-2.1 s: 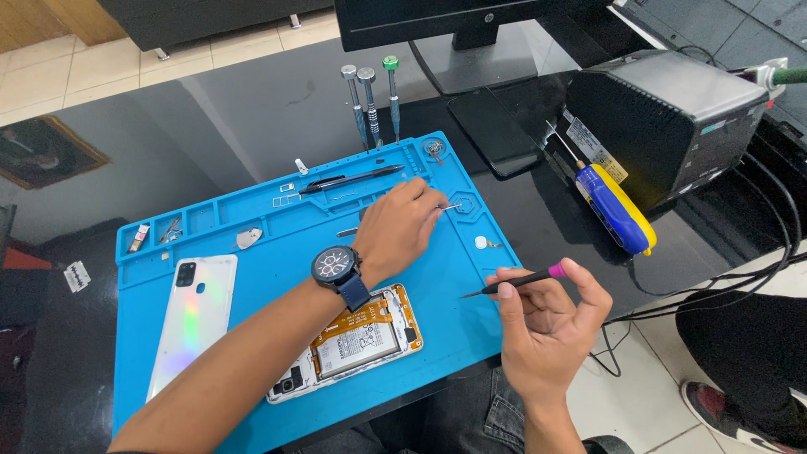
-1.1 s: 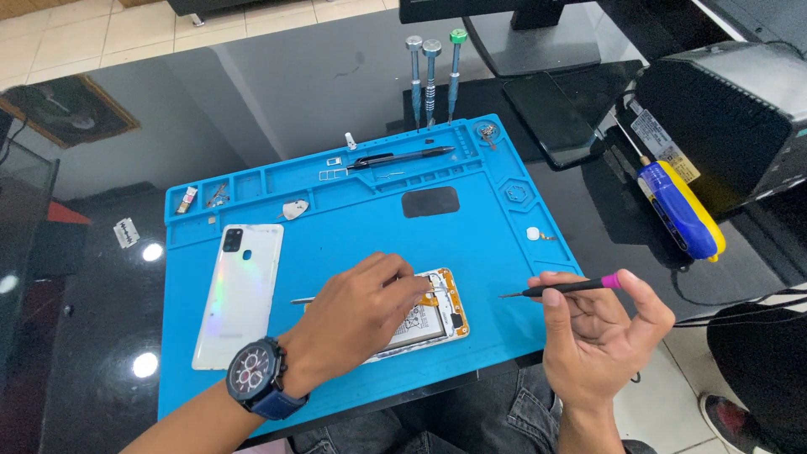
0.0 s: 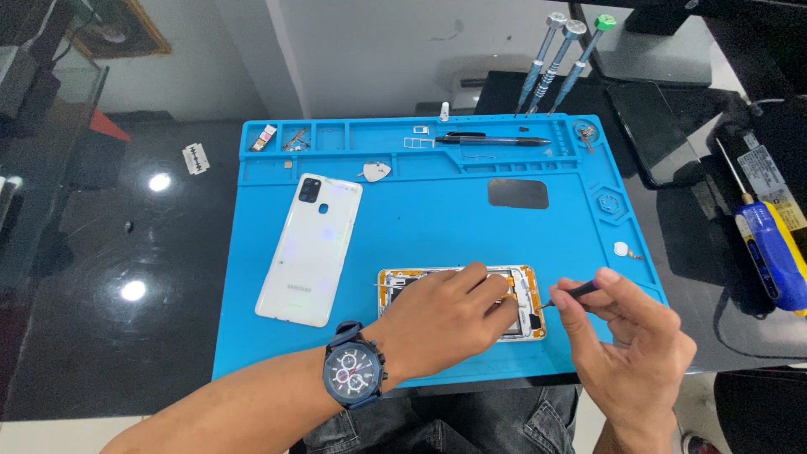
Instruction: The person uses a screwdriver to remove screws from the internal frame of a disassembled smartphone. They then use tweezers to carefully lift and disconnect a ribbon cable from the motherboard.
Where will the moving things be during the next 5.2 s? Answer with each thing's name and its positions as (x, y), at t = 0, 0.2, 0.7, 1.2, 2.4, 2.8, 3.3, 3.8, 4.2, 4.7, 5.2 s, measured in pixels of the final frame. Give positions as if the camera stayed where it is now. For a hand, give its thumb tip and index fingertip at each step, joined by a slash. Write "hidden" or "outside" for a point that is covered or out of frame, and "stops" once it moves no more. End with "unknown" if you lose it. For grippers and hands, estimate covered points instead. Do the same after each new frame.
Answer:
left hand: (494, 301)/(497, 304) (498, 304)/(499, 305) (498, 300)/(495, 311) (495, 310)/(506, 299) (499, 311)/(505, 309) (502, 309)/(505, 308) (503, 310)/(504, 311) (502, 309)/(505, 310) (508, 313)/(509, 310) stops
right hand: (561, 302)/(610, 280) (567, 303)/(605, 278) (550, 300)/(611, 279) (570, 305)/(614, 278) (569, 306)/(610, 276) (572, 300)/(619, 271) (567, 302)/(611, 268) (559, 304)/(622, 271) (576, 301)/(624, 266) (560, 299)/(610, 270) (578, 305)/(619, 277)

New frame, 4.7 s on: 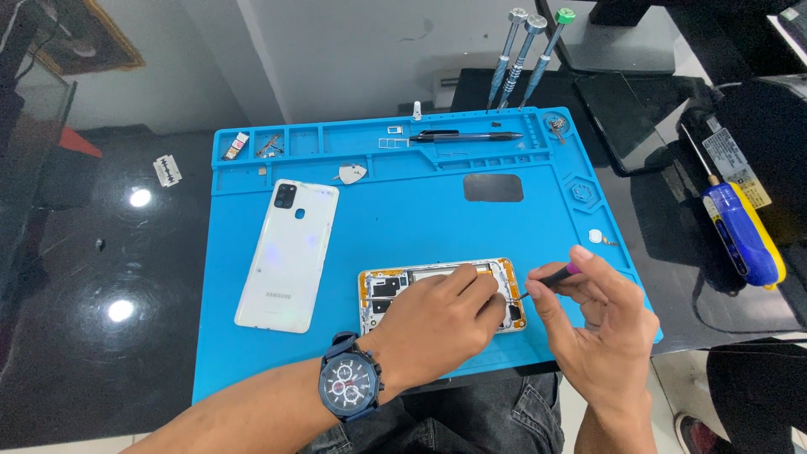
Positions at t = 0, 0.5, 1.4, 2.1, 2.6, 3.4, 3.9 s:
right hand: (535, 288)/(579, 256) (551, 292)/(587, 262) (539, 289)/(584, 252) (540, 289)/(582, 256) (543, 293)/(584, 260) (533, 296)/(589, 259) (546, 290)/(585, 256)

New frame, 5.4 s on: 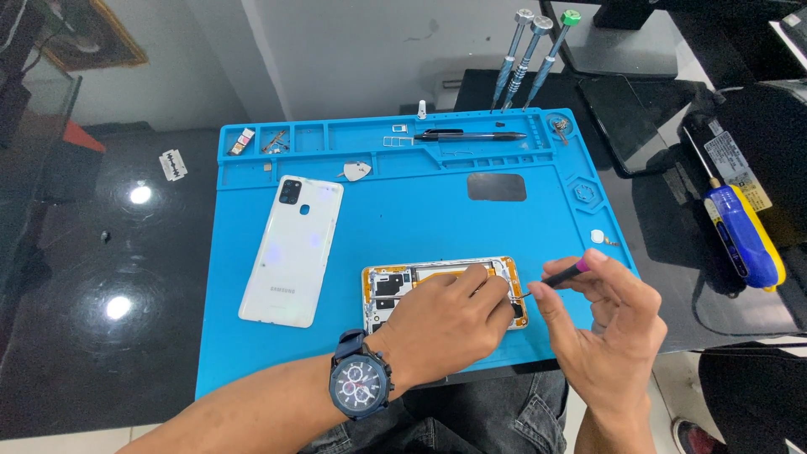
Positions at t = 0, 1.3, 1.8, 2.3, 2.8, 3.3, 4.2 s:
black precision screwdriver with pink cap: (557, 279) (560, 280) (558, 279) (560, 276) (561, 284) (635, 281) (644, 280)
metal tweezers: hidden (436, 295) (438, 294) (437, 293) (438, 292) (442, 276) (517, 189)
left hand: (498, 299)/(487, 315) (483, 301)/(487, 303) (482, 303)/(486, 301) (482, 298)/(485, 300) (482, 299)/(486, 299) (483, 277)/(494, 276) (558, 192)/(570, 189)
right hand: (536, 292)/(598, 263) (543, 291)/(594, 258) (544, 287)/(589, 258) (554, 288)/(600, 254) (546, 297)/(602, 268) (627, 276)/(705, 273) (638, 280)/(711, 265)

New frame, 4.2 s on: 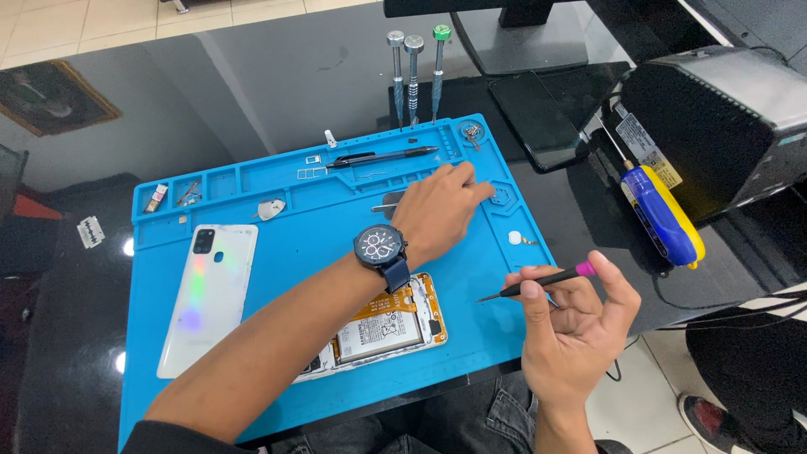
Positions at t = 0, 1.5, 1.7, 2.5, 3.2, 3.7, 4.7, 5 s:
black precision screwdriver with pink cap: (537, 282) (477, 299) (454, 298) (437, 293) (432, 295) (420, 302) (417, 291) (432, 296)
metal tweezers: (435, 202) (333, 289) (333, 294) (328, 305) (314, 291) (319, 291) (323, 293) (305, 291)
left hand: (473, 199)/(485, 194) (384, 309)/(391, 279) (385, 313)/(391, 285) (387, 328)/(390, 297) (375, 293)/(369, 294) (378, 296)/(369, 302) (380, 299)/(368, 310) (371, 291)/(381, 270)
right hand: (532, 284)/(593, 260) (470, 306)/(518, 298) (451, 307)/(490, 289) (431, 303)/(457, 277) (423, 311)/(451, 285) (414, 312)/(429, 290) (416, 306)/(424, 274) (421, 307)/(451, 280)

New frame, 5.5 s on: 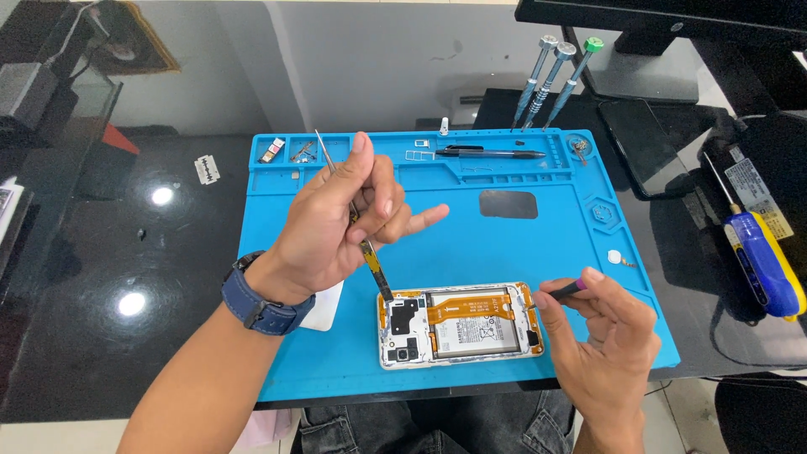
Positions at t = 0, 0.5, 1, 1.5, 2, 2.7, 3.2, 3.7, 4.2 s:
metal tweezers: (354, 219) (363, 224) (367, 229) (369, 230) (385, 247) (396, 254) (398, 256) (400, 258) (359, 222)
left hand: (362, 143)/(382, 216) (396, 165)/(376, 238) (396, 172)/(376, 244) (401, 172)/(379, 245) (464, 256)/(415, 263) (472, 267)/(423, 274) (474, 268)/(425, 275) (481, 275)/(430, 276) (377, 157)/(368, 230)

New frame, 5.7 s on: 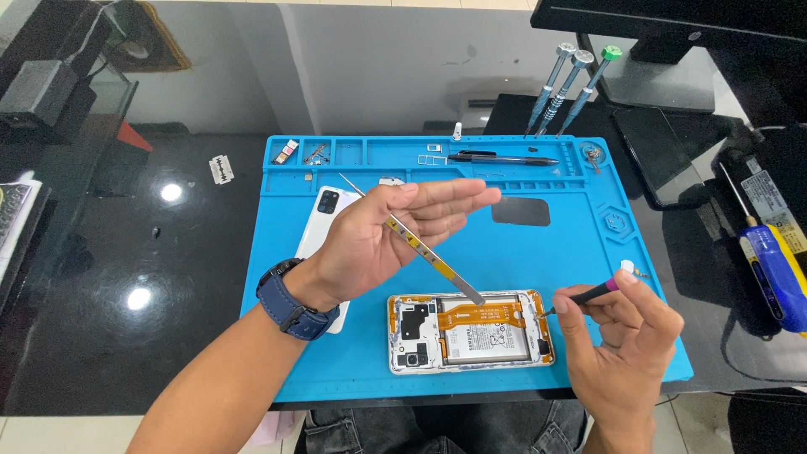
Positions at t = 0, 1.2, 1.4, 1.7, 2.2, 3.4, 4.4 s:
metal tweezers: (414, 241) (388, 226) (422, 222) (440, 274) (447, 300) (456, 312) (461, 312)
left hand: (408, 185)/(481, 186) (315, 149)/(476, 182) (465, 253)/(449, 201) (458, 302)/(480, 284) (473, 335)/(500, 296) (496, 329)/(504, 313) (492, 321)/(503, 317)
right hand: (563, 304)/(620, 284) (558, 308)/(614, 283) (554, 312)/(607, 284) (554, 318)/(597, 285) (557, 324)/(599, 285) (570, 311)/(599, 270) (569, 318)/(601, 289)

